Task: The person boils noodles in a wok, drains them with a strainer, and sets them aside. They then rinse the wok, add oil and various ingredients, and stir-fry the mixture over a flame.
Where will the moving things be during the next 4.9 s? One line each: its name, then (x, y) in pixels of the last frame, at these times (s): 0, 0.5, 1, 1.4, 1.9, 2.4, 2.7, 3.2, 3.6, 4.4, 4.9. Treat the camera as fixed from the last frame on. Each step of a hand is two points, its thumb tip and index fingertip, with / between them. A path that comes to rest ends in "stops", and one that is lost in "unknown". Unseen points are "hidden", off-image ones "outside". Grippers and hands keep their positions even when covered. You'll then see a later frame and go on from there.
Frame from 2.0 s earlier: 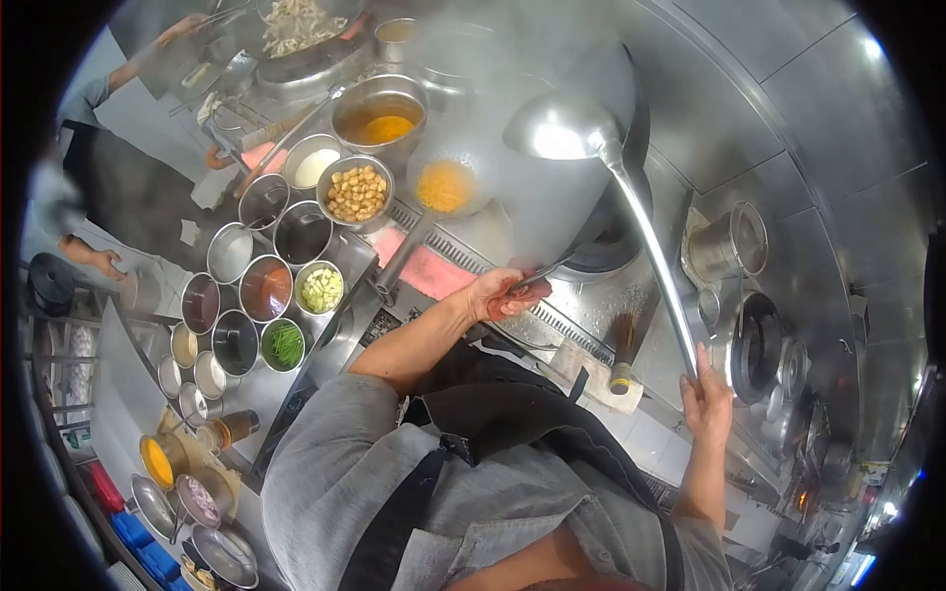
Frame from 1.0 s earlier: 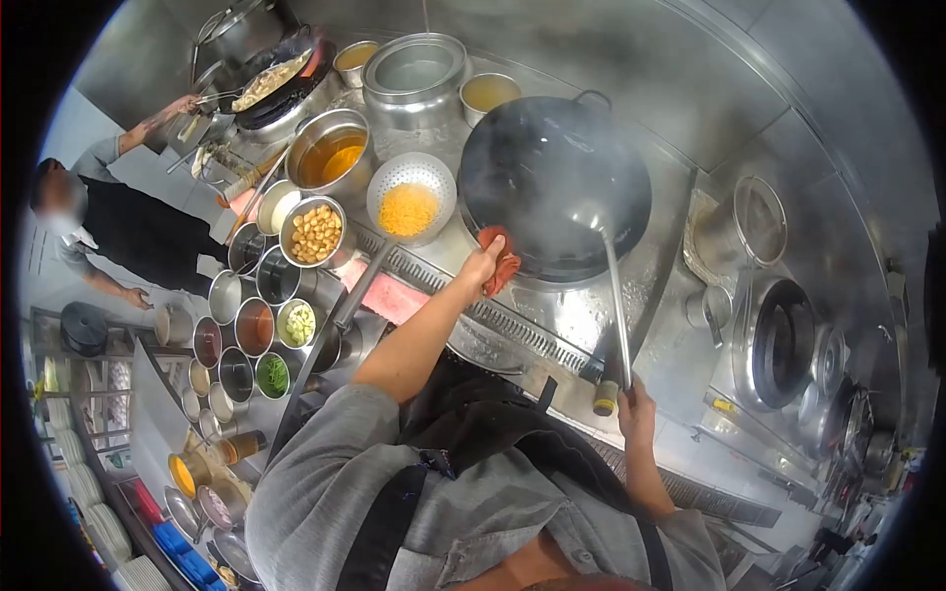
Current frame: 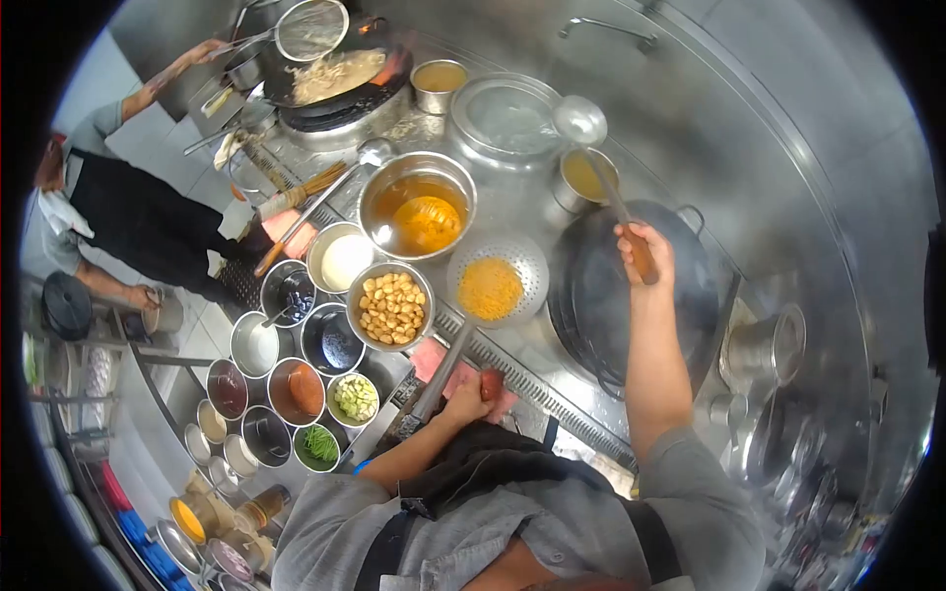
black wok: (628, 298) (628, 298) (628, 298) (636, 294) (634, 316) (630, 321) (627, 314) (617, 293) (654, 290) (638, 296) (641, 295)
long steel ladle with wooden grip: (606, 180) (736, 369) (675, 412) (678, 353) (729, 382) (735, 410) (740, 395) (741, 365) (760, 359) (640, 210) (542, 174)
red cloth: (491, 384) (480, 377) (539, 398) (595, 373) (581, 403) (557, 427) (553, 422) (547, 424) (576, 415) (581, 379) (490, 383)
left hand: (494, 401)/(482, 379) (495, 396)/(487, 379) (560, 390)/(557, 393) (612, 364)/(611, 370) (593, 406)/(596, 409) (565, 433)/(572, 419) (559, 431)/(570, 418) (551, 433)/(570, 424) (581, 424)/(597, 420) (592, 381)/(578, 365) (494, 398)/(477, 368)
right hand: (635, 227)/(627, 220) (732, 432)/(734, 411) (686, 485)/(686, 459) (677, 434)/(687, 403) (710, 479)/(725, 455) (724, 523)/(737, 504) (735, 522)/(749, 499) (743, 515)/(756, 489) (742, 512)/(761, 486) (663, 319)/(669, 287) (561, 209)/(559, 206)

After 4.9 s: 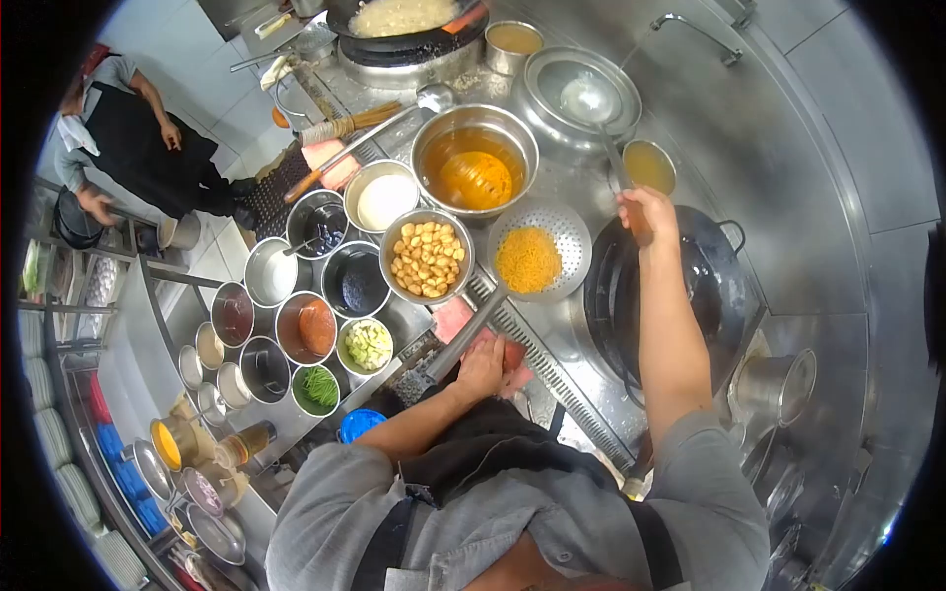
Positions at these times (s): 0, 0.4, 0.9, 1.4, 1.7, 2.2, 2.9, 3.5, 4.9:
long steel ladle with wooden grip: (615, 157) (619, 253) (595, 329) (645, 174) (606, 147) (620, 223) (611, 339) (707, 292) (648, 142)
perforated steel strainer: (538, 251) (538, 251) (540, 258) (538, 253) (536, 252) (537, 252) (547, 276) (594, 204) (540, 253)
yellow noodles: (528, 259) (528, 259) (529, 272) (530, 260) (528, 261) (528, 262) (538, 283) (596, 205) (533, 258)
left hand: (512, 373)/(501, 338) (519, 366)/(496, 325) (478, 357)/(478, 350) (483, 353)/(483, 349) (477, 350)/(478, 345) (493, 350)/(494, 345) (503, 391)/(503, 389) (520, 463)/(520, 430) (489, 356)/(492, 351)
right hand: (627, 196)/(624, 193) (649, 328)/(640, 304) (609, 414)/(613, 381) (656, 276)/(665, 245) (617, 181)/(619, 175) (645, 281)/(637, 263) (611, 442)/(624, 406) (669, 423)/(699, 393) (662, 234)/(670, 205)

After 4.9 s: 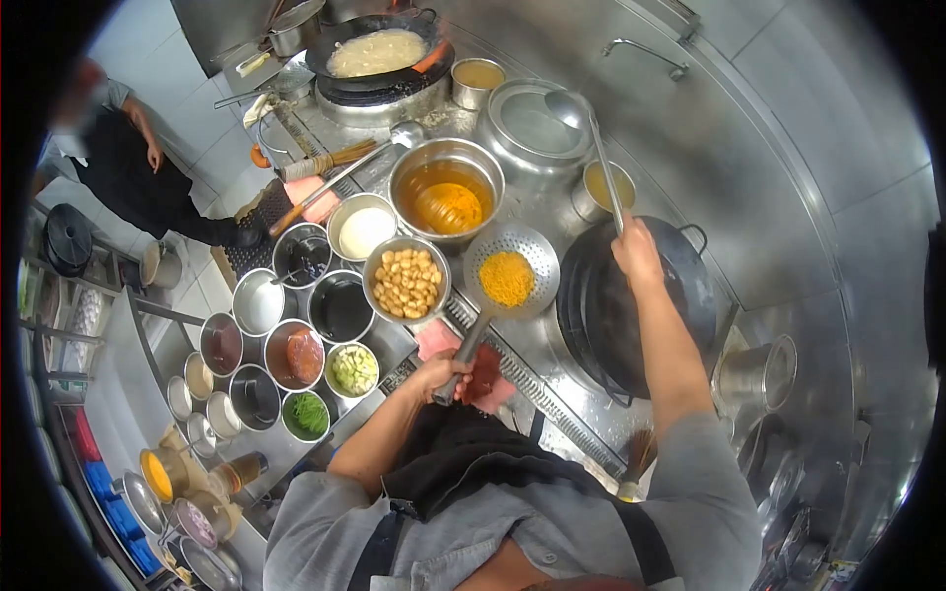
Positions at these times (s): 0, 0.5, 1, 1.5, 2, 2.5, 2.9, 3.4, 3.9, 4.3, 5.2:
long steel ladle with wooden grip: (602, 158) (573, 166) (583, 290) (597, 243) (571, 164) (593, 252) (583, 332) (654, 306) (662, 309) (640, 324) (657, 294)
perforated steel strainer: (511, 272) (510, 263) (514, 276) (512, 276) (509, 266) (515, 276) (522, 300) (539, 313) (552, 331) (563, 288) (542, 313)
yellow noodles: (506, 278) (505, 267) (511, 285) (510, 285) (505, 271) (513, 284) (524, 316) (547, 343) (556, 365) (566, 324) (557, 299)
left hand: (471, 368)/(473, 364) (469, 358)/(469, 358) (478, 361)/(478, 363) (473, 360)/(478, 361) (468, 358)/(472, 357) (478, 369)/(479, 364) (491, 392)/(487, 390) (504, 446)/(502, 435) (509, 471)/(511, 459) (503, 479)/(504, 458) (502, 455)/(503, 439)
right hand: (622, 239)/(627, 213) (591, 200)/(588, 200) (611, 347)/(602, 329) (614, 338)/(623, 304) (578, 188)/(578, 188) (616, 309)/(606, 289) (597, 414)/(605, 380) (643, 430)/(662, 395) (647, 431)/(667, 396) (635, 426)/(656, 391) (640, 424)/(658, 388)

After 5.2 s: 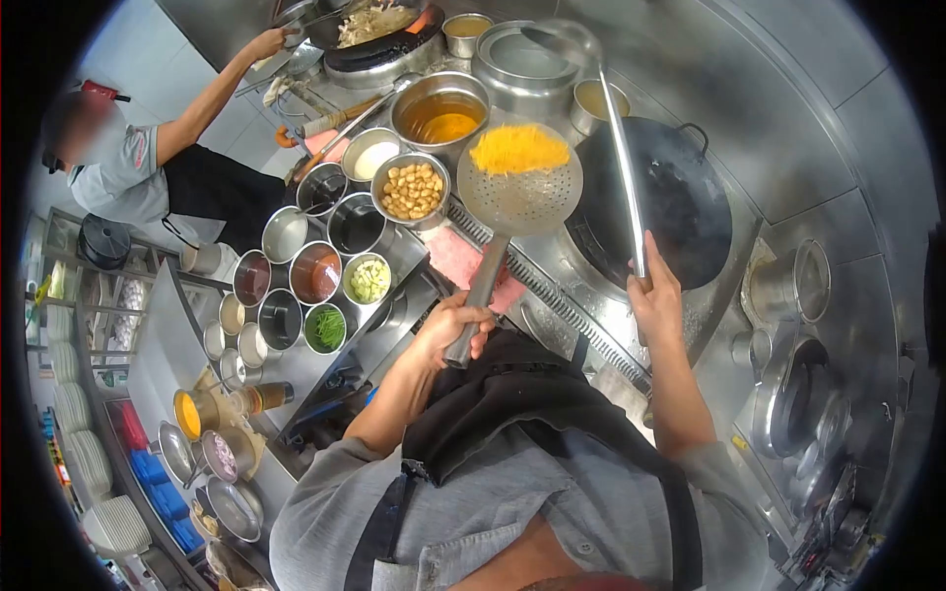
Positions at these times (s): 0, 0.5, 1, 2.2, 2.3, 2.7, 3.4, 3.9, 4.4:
long steel ladle with wooden grip: (618, 136) (599, 193) (556, 260) (586, 244) (577, 242) (546, 235) (481, 366) (407, 506) (326, 562)
perforated steel strainer: (519, 177) (513, 144) (495, 178) (506, 177) (507, 178) (514, 173) stops
yellow noodles: (519, 149) (505, 148) (504, 195) (551, 177) (544, 177) (520, 187) (418, 339) (359, 513) (293, 544)
left hand: (486, 312)/(490, 300) (496, 306)/(491, 295) (479, 310)/(476, 301) (472, 257)/(477, 258) (467, 248)/(471, 249) (448, 209)/(451, 209) (395, 320)/(388, 321) (389, 523)/(380, 521) (326, 550)/(327, 546)
right hand: (635, 280)/(647, 237) (617, 321)/(629, 281) (603, 335)/(585, 317) (633, 356)/(618, 323) (626, 353)/(611, 320) (600, 340)/(589, 313) (592, 421)/(569, 390) (492, 514)/(465, 490) (385, 567)/(356, 554)

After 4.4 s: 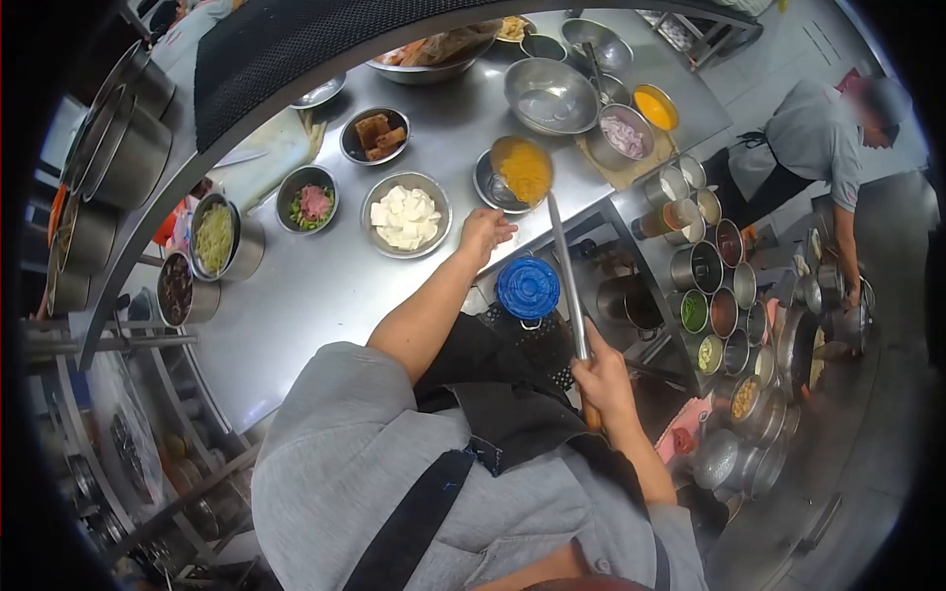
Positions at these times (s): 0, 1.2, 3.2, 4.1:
long steel ladle with wooden grip: (563, 259) (590, 277) (727, 553) (752, 538)
yellow noodles: (523, 173) (454, 111) stops
small steel bowl: (506, 180) (455, 106) stops
left hand: (501, 214)/(498, 214) (512, 300)/(513, 297) (579, 384)/(581, 385) (686, 388)/(681, 381)
right hand: (577, 366)/(586, 323) (608, 410)/(612, 366) (688, 556)/(690, 562) (739, 551)/(736, 546)

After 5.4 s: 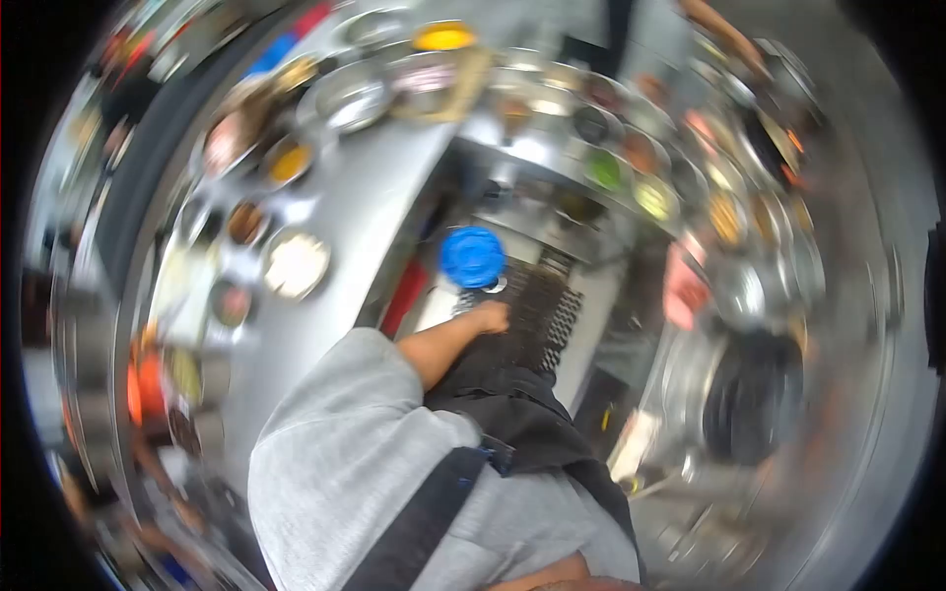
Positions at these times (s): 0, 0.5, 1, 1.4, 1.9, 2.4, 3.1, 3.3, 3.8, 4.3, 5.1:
left hand: (504, 324)/(502, 319) (326, 336)/(318, 322) (315, 349)/(306, 334) (329, 347)/(317, 332) (288, 445)/(266, 445) (315, 477)/(293, 483) (323, 478)/(293, 485) (323, 476)/(293, 482) (319, 476)/(294, 483) (318, 478)/(293, 484) (361, 374)/(348, 352)
right hand: (618, 495)/(635, 487) (540, 323)/(541, 315) (478, 345)/(480, 335) (532, 364)/(532, 357) (570, 419)/(567, 411) (542, 388)/(536, 378) (572, 405)/(570, 398) (556, 414)/(553, 407) (554, 406)/(550, 398) (547, 401)/(544, 392) (553, 400)/(548, 390)

